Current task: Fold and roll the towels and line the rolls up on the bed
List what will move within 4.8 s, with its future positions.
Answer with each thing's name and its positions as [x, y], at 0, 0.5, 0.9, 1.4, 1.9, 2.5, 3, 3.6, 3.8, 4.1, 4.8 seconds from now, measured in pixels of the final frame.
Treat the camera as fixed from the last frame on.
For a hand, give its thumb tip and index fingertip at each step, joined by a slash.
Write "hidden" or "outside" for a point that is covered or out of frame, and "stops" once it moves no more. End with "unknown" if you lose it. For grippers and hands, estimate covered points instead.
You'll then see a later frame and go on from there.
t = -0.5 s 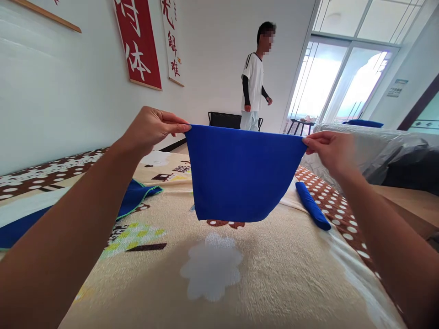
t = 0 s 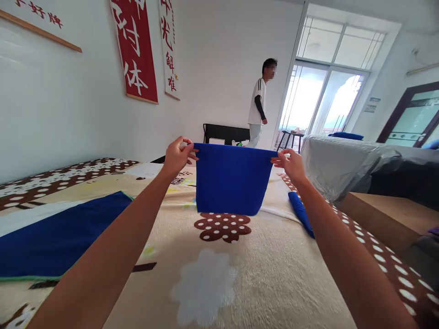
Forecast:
plain blue towel: [232, 178] [228, 262] [229, 270] [228, 274] stops
left hand: [199, 143]/[194, 145] [168, 318]/[170, 323] outside outside/[175, 314] outside/[170, 328] [227, 291]/[235, 265] [230, 241]/[237, 227] [224, 226]/[222, 216] [211, 225]/[208, 215] [226, 228]/[224, 217] [188, 320]/[201, 291]
right hand: [275, 149]/[280, 154] [290, 301]/[292, 309] [295, 326]/outside outside/[277, 311] outside/[286, 328] [229, 297]/[228, 266] [229, 246]/[225, 232] [226, 228]/[229, 218] [247, 224]/[251, 215] [238, 229]/[241, 218] [286, 324]/[274, 295]

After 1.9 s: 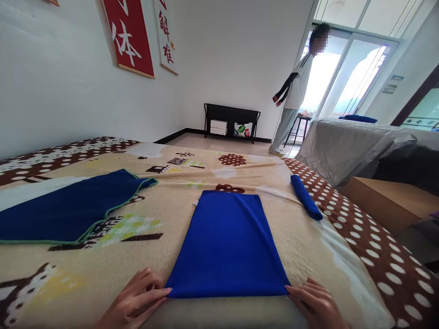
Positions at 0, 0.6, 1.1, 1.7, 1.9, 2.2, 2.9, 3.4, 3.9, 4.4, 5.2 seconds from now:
left hand: [161, 295]/[176, 288] [228, 260]/[236, 238] [231, 217]/[238, 205] [225, 204]/[223, 195] [213, 203]/[209, 194] [227, 206]/[225, 196] [192, 281]/[204, 259] [214, 300]/[223, 270] [159, 302]/[177, 293] [161, 288]/[174, 279] [183, 278]/[181, 279]
right hand: [290, 295]/[281, 290] [230, 265]/[230, 239] [230, 222]/[226, 210] [227, 207]/[230, 197] [247, 203]/[251, 196] [239, 207]/[242, 197] [281, 287]/[272, 264] [252, 294]/[248, 268] [290, 301]/[279, 288] [290, 286]/[287, 283] [281, 285]/[278, 277]

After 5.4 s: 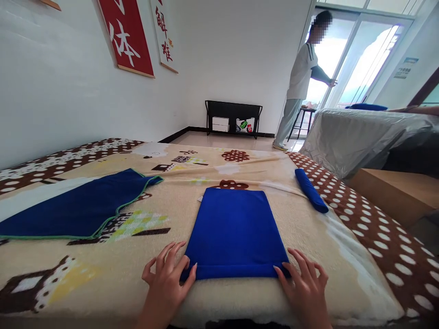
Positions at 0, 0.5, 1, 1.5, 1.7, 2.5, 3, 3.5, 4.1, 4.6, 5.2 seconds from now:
left hand: [193, 263]/[189, 268] [181, 274]/[190, 270] [207, 295]/[224, 274] [225, 299]/[234, 275] [192, 288]/[202, 267] [171, 278]/[183, 273] [196, 270]/[205, 262] [199, 284]/[204, 261] [211, 272]/[220, 250] [186, 259]/[193, 241] [182, 270]/[194, 258]
right hand: [278, 268]/[281, 264] [283, 292]/[271, 274] [266, 294]/[263, 270] [228, 304]/[227, 269] [276, 287]/[266, 267] [294, 276]/[287, 270] [278, 270]/[271, 261] [282, 285]/[275, 262] [269, 274]/[263, 254] [279, 265]/[276, 246] [283, 271]/[278, 262]

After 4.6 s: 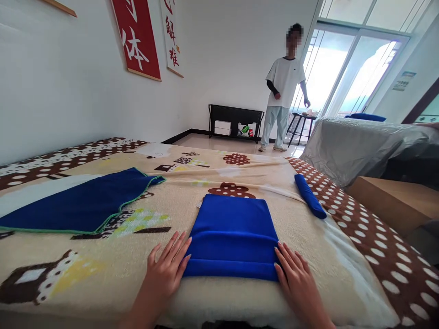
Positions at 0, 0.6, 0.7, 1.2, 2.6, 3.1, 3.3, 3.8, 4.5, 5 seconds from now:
left hand: [186, 258]/[194, 241] [181, 269]/[194, 258] [179, 268]/[189, 263] [221, 269]/[232, 257] [190, 270]/[204, 260] [189, 263]/[199, 257] [226, 267]/[238, 255] [218, 263]/[227, 250] [230, 256]/[233, 241] [187, 272]/[200, 259]
right hand: [277, 269]/[275, 249] [281, 274]/[276, 266] [282, 273]/[280, 268] [256, 273]/[242, 261] [280, 272]/[271, 261] [280, 267]/[271, 261] [251, 270]/[239, 257] [250, 267]/[243, 251] [243, 255]/[238, 241] [285, 279]/[276, 264]

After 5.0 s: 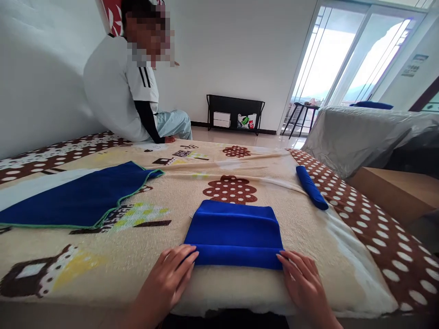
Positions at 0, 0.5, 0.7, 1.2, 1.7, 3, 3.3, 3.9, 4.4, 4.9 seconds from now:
plain blue towel: [235, 237] [235, 237] [235, 241] [235, 238] [235, 237] [235, 239] [234, 240] [236, 241] [235, 226] [237, 225]
left hand: [188, 264]/[201, 252] [186, 253]/[201, 241] [190, 253]/[202, 243] [199, 249]/[202, 234] [212, 237]/[213, 223] [217, 240]/[218, 229] [214, 239]/[220, 227] [187, 253]/[202, 238] [234, 237]/[239, 219] [214, 234]/[215, 215]
right hand: [286, 269]/[277, 256] [281, 257]/[277, 244] [282, 255]/[274, 247] [272, 248]/[271, 235] [261, 236]/[261, 225] [254, 243]/[256, 231] [252, 243]/[250, 231] [283, 259]/[273, 240] [242, 235]/[236, 216] [266, 236]/[263, 218]

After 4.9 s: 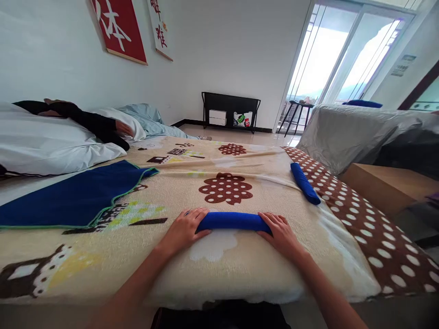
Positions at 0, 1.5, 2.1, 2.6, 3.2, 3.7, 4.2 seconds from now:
plain blue towel: [233, 221] [261, 215] [298, 204] [299, 148] [300, 175] [301, 177] [305, 180]
blue towel with green trim: [73, 194] [73, 194] [73, 194] [73, 194] [69, 192] [73, 192] [113, 216]
left hand: [210, 230]/[211, 212] [254, 271]/[247, 248] [253, 268]/[252, 234] [177, 197]/[174, 190] [113, 203]/[102, 201] [110, 201]/[104, 205] [157, 196]/[153, 200]
right hand: [261, 231]/[258, 214] [259, 195]/[257, 176] [310, 174]/[301, 163] [304, 152]/[303, 146] [306, 198]/[300, 186] [306, 200]/[303, 189] [291, 198]/[287, 195]

